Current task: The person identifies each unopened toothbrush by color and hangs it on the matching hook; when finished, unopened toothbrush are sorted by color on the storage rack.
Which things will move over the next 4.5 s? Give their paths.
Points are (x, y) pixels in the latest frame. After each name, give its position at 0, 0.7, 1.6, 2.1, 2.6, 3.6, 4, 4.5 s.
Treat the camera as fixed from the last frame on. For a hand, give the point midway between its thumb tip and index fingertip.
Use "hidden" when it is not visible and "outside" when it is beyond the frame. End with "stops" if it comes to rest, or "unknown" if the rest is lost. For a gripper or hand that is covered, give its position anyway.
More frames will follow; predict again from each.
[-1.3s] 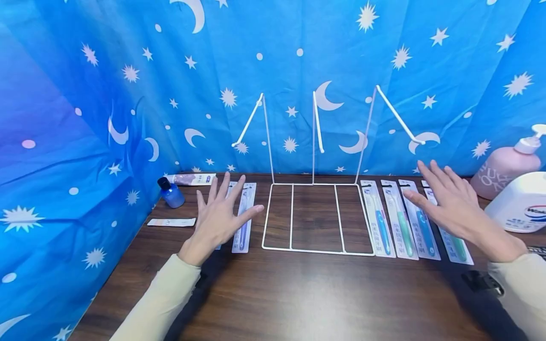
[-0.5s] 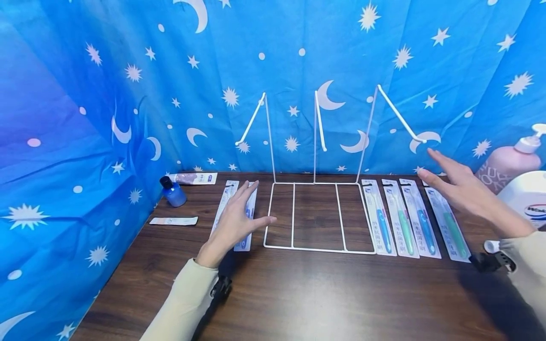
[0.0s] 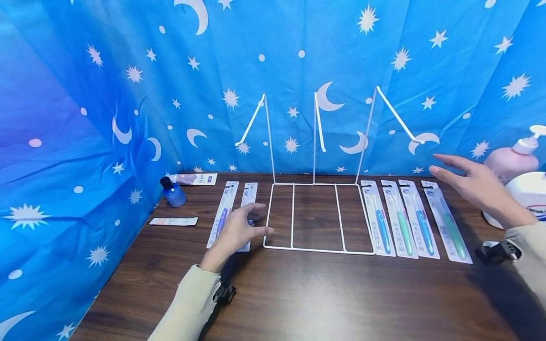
packaged green toothbrush: (446, 221) (446, 221) (444, 221) (445, 218) (447, 213) (440, 180) (443, 181) (429, 194)
left hand: (272, 217) (274, 229) stops
right hand: (437, 162) (441, 177) (444, 194) (446, 192) (447, 179) (454, 149) (464, 142) (449, 158)

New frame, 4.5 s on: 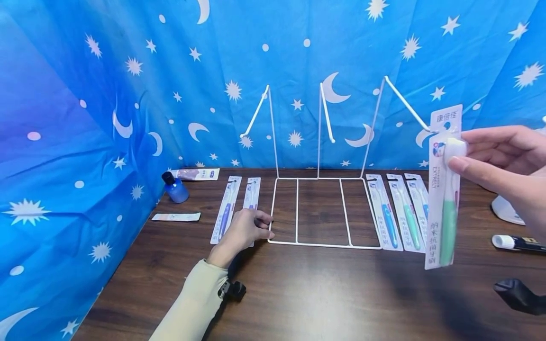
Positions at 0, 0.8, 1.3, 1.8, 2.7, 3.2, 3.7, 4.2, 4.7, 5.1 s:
packaged green toothbrush: (444, 188) (426, 186) (412, 170) (395, 147) (384, 128) (388, 125) stops
packaged blue toothbrush: (421, 208) (421, 208) (421, 208) (421, 208) (421, 208) (421, 208) (421, 208) (421, 208) (432, 212) (433, 209)
right hand: (464, 150) (440, 155) (427, 145) (409, 126) (398, 112) (404, 129) (420, 148) (427, 169) (426, 184) (429, 184)

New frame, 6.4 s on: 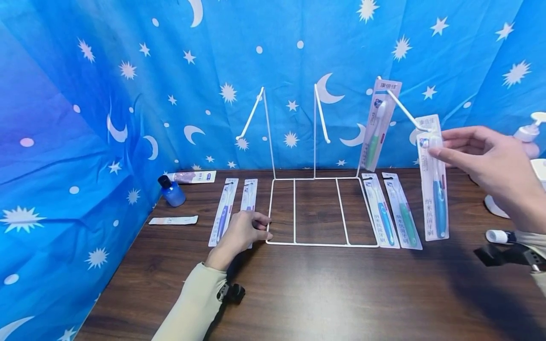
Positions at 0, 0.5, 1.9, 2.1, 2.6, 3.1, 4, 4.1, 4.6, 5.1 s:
packaged blue toothbrush: (433, 178) (460, 149) (335, 186) (332, 180) (324, 166) (317, 151) (316, 139) stops
right hand: (441, 146) (484, 113) (341, 161) (337, 155) (331, 140) (327, 128) (326, 119) (330, 120) (363, 147) (404, 156)

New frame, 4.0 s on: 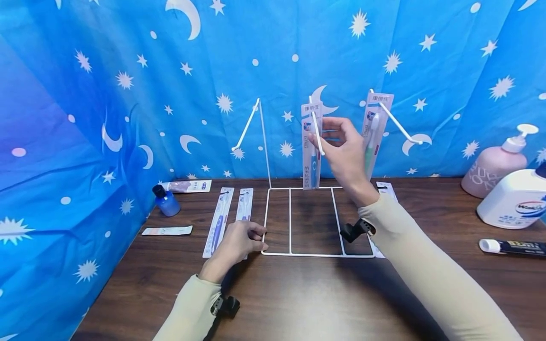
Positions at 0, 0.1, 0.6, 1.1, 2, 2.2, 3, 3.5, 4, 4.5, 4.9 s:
packaged green toothbrush: (388, 192) (388, 192) (388, 192) (388, 192) (388, 192) (397, 220) (408, 216) (409, 208) (418, 182) (429, 172) (433, 184)
right hand: (321, 128) (324, 130) (357, 156) (397, 165) (395, 190) (395, 193) (409, 187) (412, 175) (428, 154) (449, 144) (453, 153)

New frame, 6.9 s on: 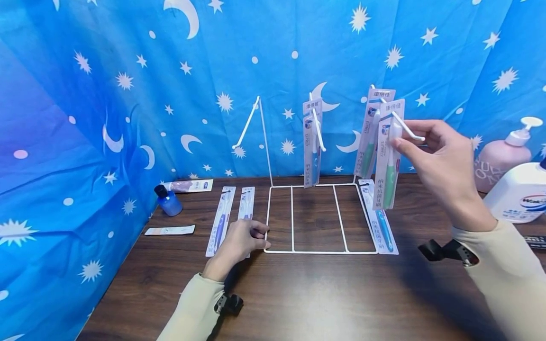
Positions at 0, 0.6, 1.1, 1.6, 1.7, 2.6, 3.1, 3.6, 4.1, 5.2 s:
packaged green toothbrush: (388, 155) (378, 144) (376, 139) stops
packaged blue toothbrush: (379, 219) (379, 219) (379, 219) (379, 219) (379, 219) (379, 217) (385, 215) (396, 201) (403, 181) (423, 155)
right hand: (402, 134) (391, 125) (407, 121) (400, 154) (396, 160) (375, 187) (382, 183) (395, 171) (411, 150) (438, 128)

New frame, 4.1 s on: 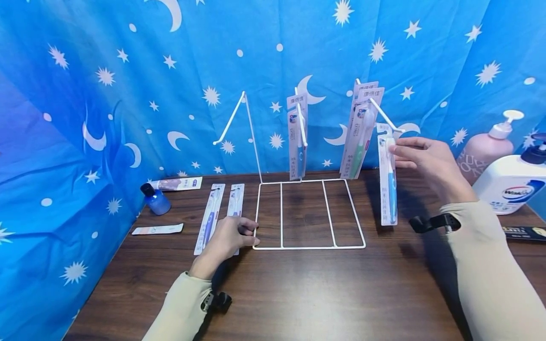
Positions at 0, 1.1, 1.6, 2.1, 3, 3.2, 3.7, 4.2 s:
packaged blue toothbrush: (387, 175) (404, 149) (422, 141) (361, 178) (307, 180) (302, 169) (298, 151) (298, 151)
right hand: (396, 145) (420, 121) (446, 114) (378, 153) (315, 158) (311, 148) (309, 137) (317, 152)

